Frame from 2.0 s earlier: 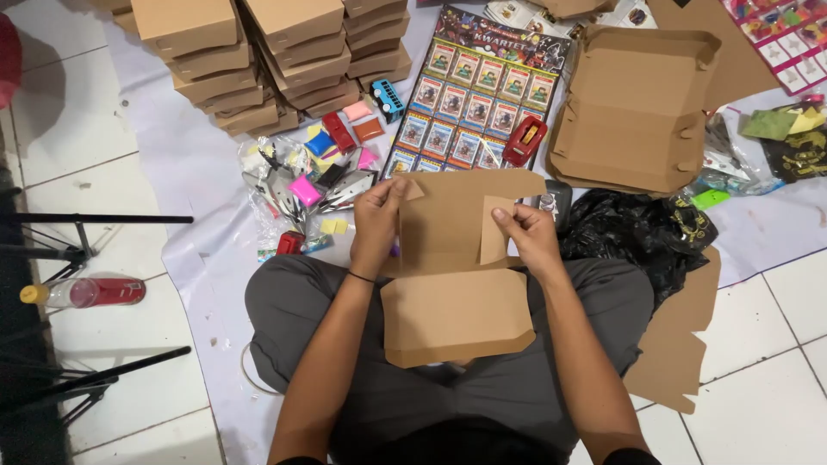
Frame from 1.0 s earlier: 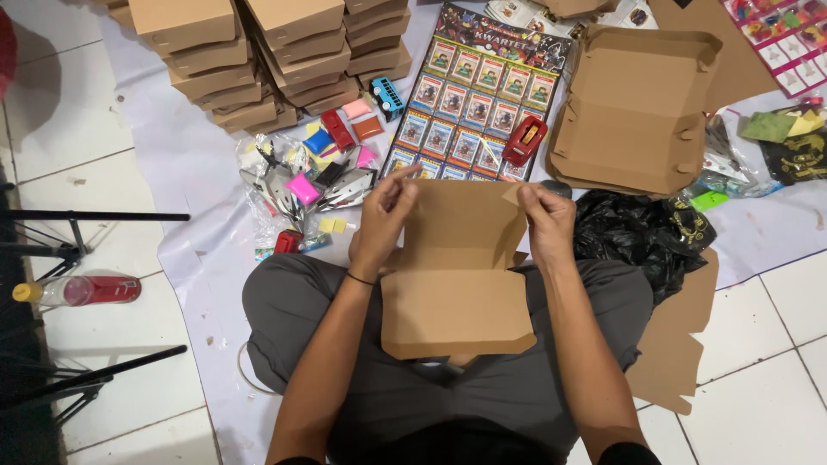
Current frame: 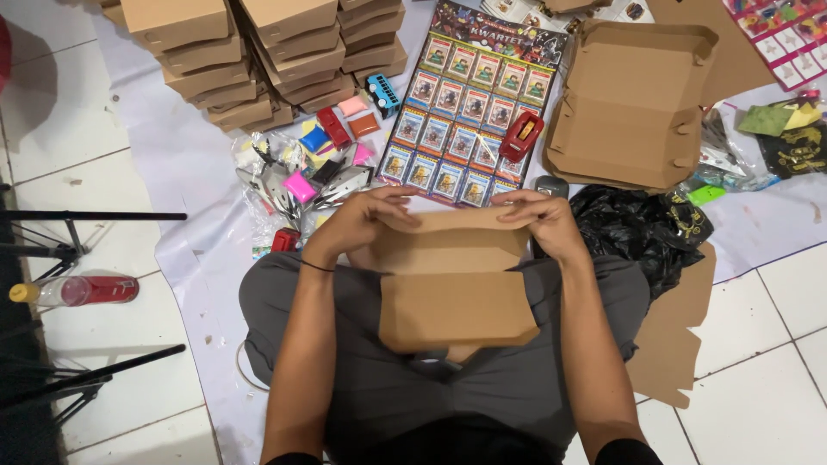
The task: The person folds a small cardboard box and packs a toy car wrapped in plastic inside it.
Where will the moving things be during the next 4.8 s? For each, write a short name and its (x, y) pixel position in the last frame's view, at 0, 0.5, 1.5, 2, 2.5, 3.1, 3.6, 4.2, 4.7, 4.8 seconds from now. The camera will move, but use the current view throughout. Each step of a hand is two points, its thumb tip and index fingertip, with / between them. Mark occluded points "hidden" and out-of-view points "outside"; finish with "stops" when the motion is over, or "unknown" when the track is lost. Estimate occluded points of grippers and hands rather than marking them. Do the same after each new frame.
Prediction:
small brown folding cardboard box: (457, 273) (459, 265) (465, 250) (463, 262) (470, 266) (476, 155) (469, 169) (477, 140) (461, 140) (452, 141)
left hand: (379, 223)/(417, 221) (482, 238)/(476, 228) (459, 236)/(448, 223) (441, 211)/(438, 202) (437, 195)/(434, 194) (420, 187)/(410, 172) (396, 167)/(390, 145) (411, 202)/(402, 192) (455, 233)/(449, 194) (456, 229)/(449, 205)
right hand: (510, 216)/(500, 218) (507, 224)/(501, 228) (507, 228)/(506, 215) (501, 221)/(501, 206) (503, 201)/(518, 199) (579, 162)/(565, 167) (521, 190)/(527, 192) (495, 199)/(485, 209) (503, 203)/(506, 197) (492, 208)/(495, 204)

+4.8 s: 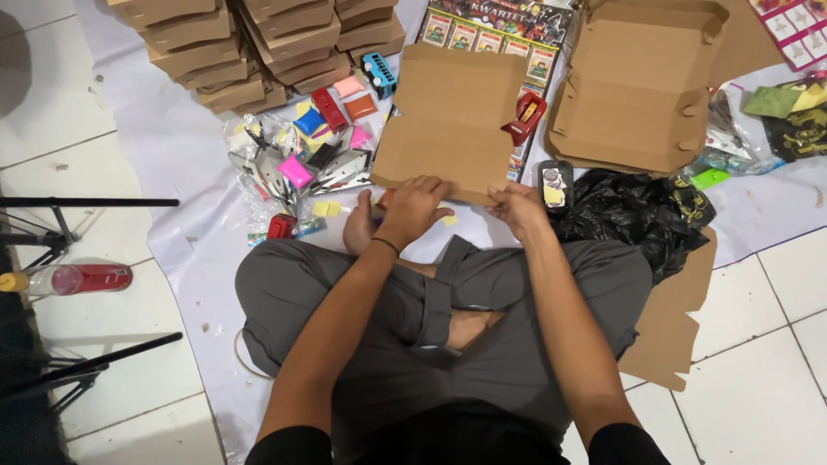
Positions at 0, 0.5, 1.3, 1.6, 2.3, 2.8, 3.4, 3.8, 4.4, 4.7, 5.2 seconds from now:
left hand: (455, 213)/(448, 189) (464, 191)/(462, 190) (463, 203)/(457, 200) (467, 206)/(460, 200) (461, 199)/(462, 198) (459, 199)/(460, 198) (460, 200)/(460, 196) (455, 199)/(458, 195) (460, 203)/(464, 197) stops
right hand: (491, 191)/(494, 187) (481, 193)/(487, 197) (475, 192)/(479, 196) (472, 194)/(477, 198) (471, 196)/(476, 199) (471, 196)/(477, 199) (465, 201)/(471, 204) (467, 202)/(468, 202) (468, 202)/(469, 204) stops

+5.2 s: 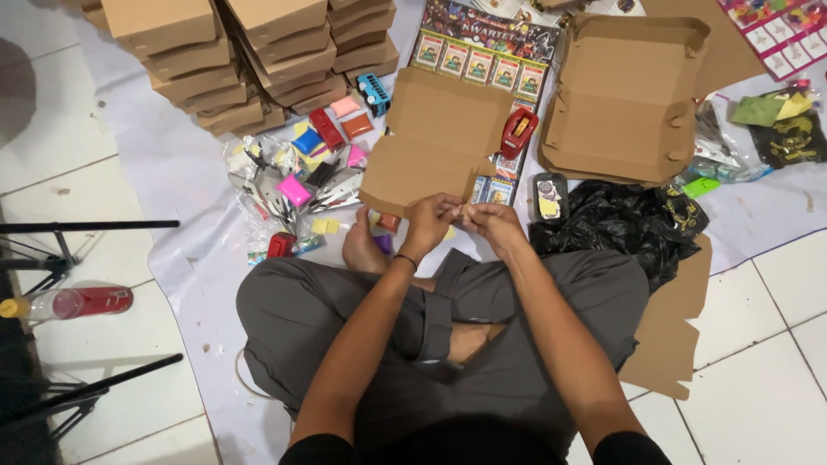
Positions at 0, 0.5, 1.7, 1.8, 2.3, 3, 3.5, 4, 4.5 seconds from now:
left hand: (458, 212)/(460, 203) (460, 209)/(462, 202) (460, 216)/(459, 208) (460, 216)/(459, 208) (461, 218)/(460, 206) (459, 214)/(462, 205) (456, 218)/(457, 207) (461, 224)/(467, 213) (364, 188)/(356, 185)
right hand: (467, 209)/(467, 209) (469, 208)/(469, 207) (466, 205)/(467, 204) (466, 204)/(468, 203) (464, 207)/(466, 205) (463, 215)/(466, 214) (464, 215)/(465, 214) (471, 219)/(474, 217) (481, 222)/(485, 221)

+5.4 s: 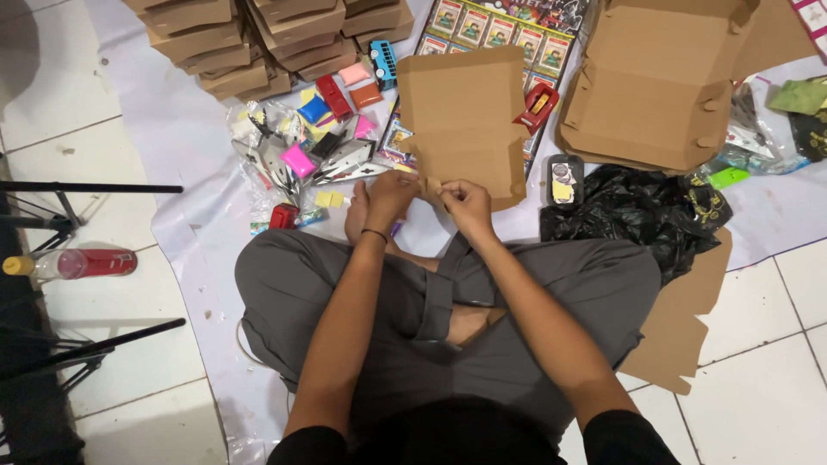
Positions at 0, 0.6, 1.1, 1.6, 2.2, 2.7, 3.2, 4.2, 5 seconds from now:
left hand: (418, 190)/(417, 184) (417, 189)/(413, 181) (421, 193)/(417, 180) (431, 200)/(426, 188) (429, 201)/(428, 195) (432, 201)/(427, 194) (435, 204)/(431, 196) (439, 201)/(428, 200) (431, 197)/(433, 194)

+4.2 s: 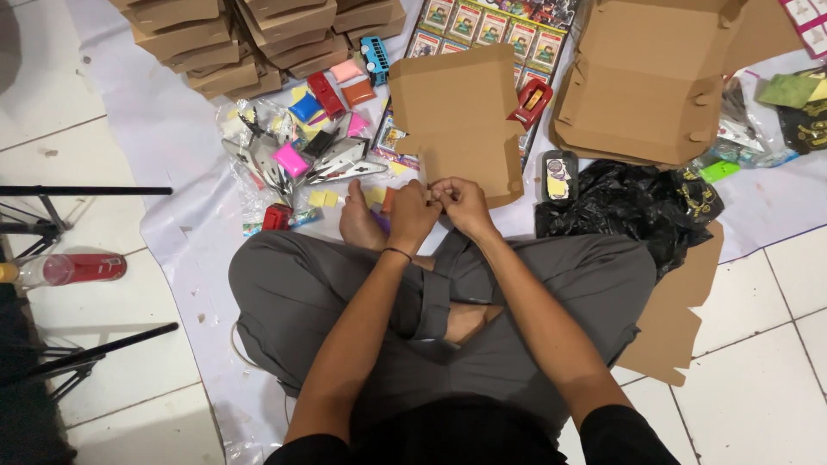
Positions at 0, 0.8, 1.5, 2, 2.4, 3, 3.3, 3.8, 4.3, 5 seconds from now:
left hand: (436, 199)/(425, 199) (428, 195)/(430, 192) (438, 202)/(428, 189) (433, 203)/(427, 201) (433, 198)/(425, 201) (433, 201)/(425, 198) (427, 200)/(418, 200) (407, 196)/(409, 199) (397, 197)/(402, 200) (399, 196)/(402, 202)
right hand: (434, 195)/(431, 190) (436, 192)/(434, 190) (434, 193)/(435, 184) (441, 198)/(434, 189) (440, 197)/(431, 186) (434, 202)/(426, 190) (432, 204)/(425, 195) (454, 189)/(447, 186) (528, 161)/(527, 160) (512, 167)/(507, 166)

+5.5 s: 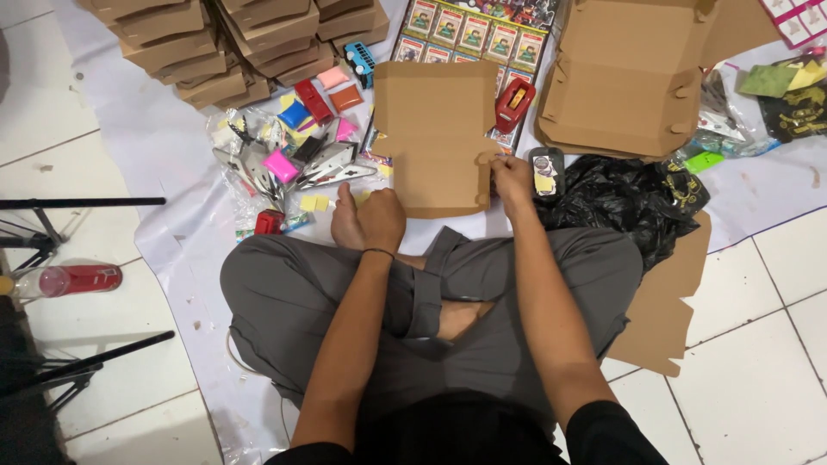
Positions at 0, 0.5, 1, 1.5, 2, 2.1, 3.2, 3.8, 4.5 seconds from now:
small brown folding cardboard box: (435, 138) (435, 132) (442, 136) (438, 166) (435, 170) (437, 165) (433, 166) (430, 170) (426, 171)
left hand: (387, 203)/(390, 208) (487, 147)/(469, 147) (494, 133)/(490, 132) (489, 174)/(485, 182) (485, 177)/(483, 178) (481, 176)/(483, 174) (475, 180)/(479, 177) stops
right hand: (495, 161)/(490, 163) (492, 163)/(491, 166) (496, 171)/(493, 169) (495, 174)/(494, 177) (494, 179)/(496, 175) (497, 177)/(499, 172) (487, 178)/(491, 175) (484, 178)/(491, 179) (483, 180)/(487, 182)

